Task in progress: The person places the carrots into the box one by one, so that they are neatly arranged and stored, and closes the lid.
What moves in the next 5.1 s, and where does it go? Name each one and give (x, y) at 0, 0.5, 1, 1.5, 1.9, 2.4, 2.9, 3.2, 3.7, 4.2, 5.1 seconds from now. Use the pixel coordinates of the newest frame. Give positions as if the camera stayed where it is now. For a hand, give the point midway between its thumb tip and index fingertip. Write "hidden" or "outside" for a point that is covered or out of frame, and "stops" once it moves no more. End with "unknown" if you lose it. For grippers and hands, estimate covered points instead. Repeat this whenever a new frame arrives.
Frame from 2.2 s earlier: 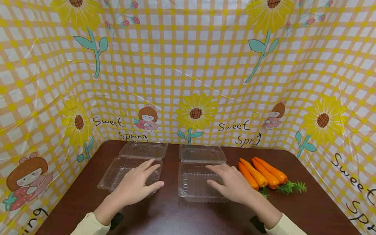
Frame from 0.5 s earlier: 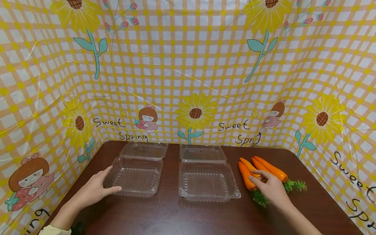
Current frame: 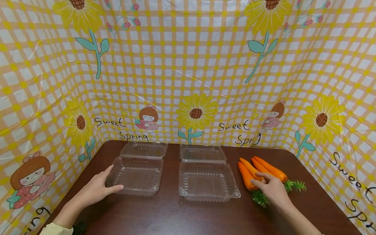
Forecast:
orange carrot with green leaves: (247, 178) (247, 178) (247, 178) (247, 177) (246, 178) (246, 178) (245, 178) (246, 175) (247, 165) (237, 153) (201, 147)
right hand: (261, 175) (260, 178) (261, 178) (260, 179) (260, 182) (259, 183) (259, 182) (260, 179) (262, 169) (250, 158) (217, 150)

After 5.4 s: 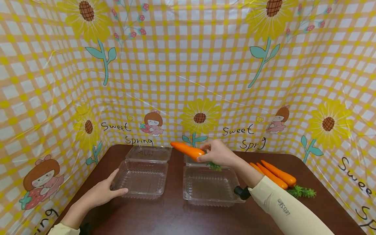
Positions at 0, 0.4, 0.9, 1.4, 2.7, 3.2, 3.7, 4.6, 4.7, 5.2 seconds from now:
orange carrot with green leaves: (192, 151) (177, 156) (159, 161) (148, 169) (145, 173) stops
right hand: (207, 154) (193, 157) (177, 162) (166, 168) (165, 172) (162, 167) (178, 169) (218, 173) (222, 173) (241, 173)

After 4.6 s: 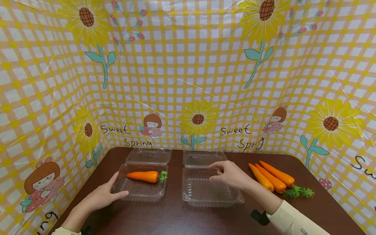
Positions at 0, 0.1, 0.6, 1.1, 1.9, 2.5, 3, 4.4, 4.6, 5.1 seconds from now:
yellow-orange carrot with green leaves: (262, 179) (262, 179) (262, 179) (262, 179) (260, 176) (259, 176) (259, 176) (255, 173) (253, 170) (240, 162)
right hand: (218, 173) (222, 173) (240, 173) (255, 174) (272, 177) (270, 181) (270, 183) (273, 183) (269, 179) (258, 166)

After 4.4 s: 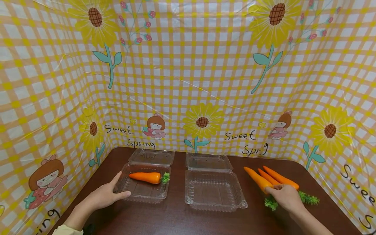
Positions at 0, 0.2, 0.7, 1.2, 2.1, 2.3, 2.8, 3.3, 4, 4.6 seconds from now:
yellow-orange carrot with green leaves: (260, 181) (258, 177) (245, 168) (229, 162) (189, 159) (178, 161) (157, 171) (145, 180) (142, 187) (143, 186)
right hand: (277, 191) (273, 186) (262, 172) (246, 166) (208, 161) (199, 162) (177, 170) (163, 177) (167, 185) (164, 181)

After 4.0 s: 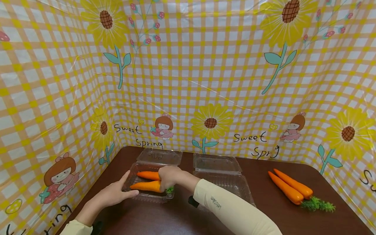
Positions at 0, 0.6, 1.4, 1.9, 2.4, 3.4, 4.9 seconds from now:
left hand: (145, 178) (145, 179) (146, 164) (147, 159) (151, 160) (149, 159) (140, 150)
right hand: (174, 185) (171, 182) (186, 160) (188, 163) (189, 165) (191, 160) (187, 158)

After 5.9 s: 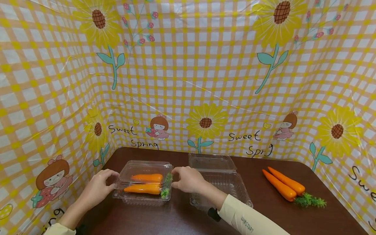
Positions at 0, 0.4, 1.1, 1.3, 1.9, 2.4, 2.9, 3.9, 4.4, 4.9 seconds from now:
left hand: (130, 178) (129, 181) (131, 190) (131, 190) (132, 192) (131, 189) (132, 186) (131, 184) (130, 183) (130, 181)
right hand: (181, 178) (181, 181) (184, 193) (183, 194) (184, 190) (182, 190) (178, 192) (174, 191) (174, 191) (178, 189)

